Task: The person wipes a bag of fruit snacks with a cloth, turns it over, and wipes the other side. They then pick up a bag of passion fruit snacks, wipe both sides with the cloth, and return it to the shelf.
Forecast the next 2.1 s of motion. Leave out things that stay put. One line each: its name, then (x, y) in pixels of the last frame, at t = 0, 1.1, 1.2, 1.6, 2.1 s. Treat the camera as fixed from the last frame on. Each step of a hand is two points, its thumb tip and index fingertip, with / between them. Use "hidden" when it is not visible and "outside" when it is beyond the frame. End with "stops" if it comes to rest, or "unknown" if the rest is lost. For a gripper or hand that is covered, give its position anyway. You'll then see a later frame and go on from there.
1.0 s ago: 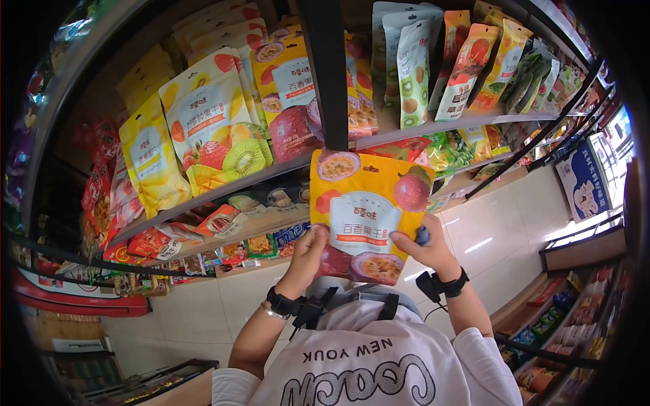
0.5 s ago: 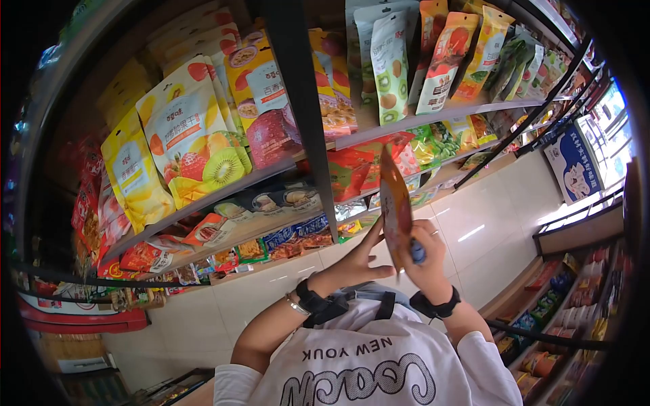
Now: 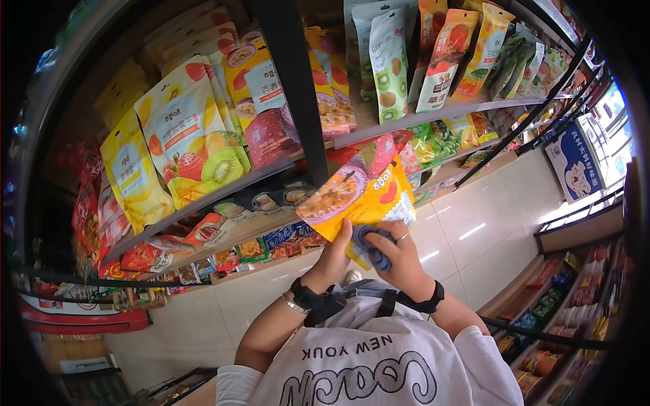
yellow passion fruit snack bag: (362, 200) (358, 205) (357, 208) (367, 212) (362, 218)
blue cloth: (372, 245) (376, 231) (382, 222) (352, 242) (357, 217)
left hand: (343, 217)/(367, 211) (346, 222)/(362, 212) (348, 226)/(362, 216) (354, 237)/(360, 223) (351, 245)/(354, 225)
right hand: (376, 253)/(370, 235) (374, 237)/(372, 222) (377, 231)/(378, 211) (359, 250)/(349, 229) (352, 238)/(347, 212)

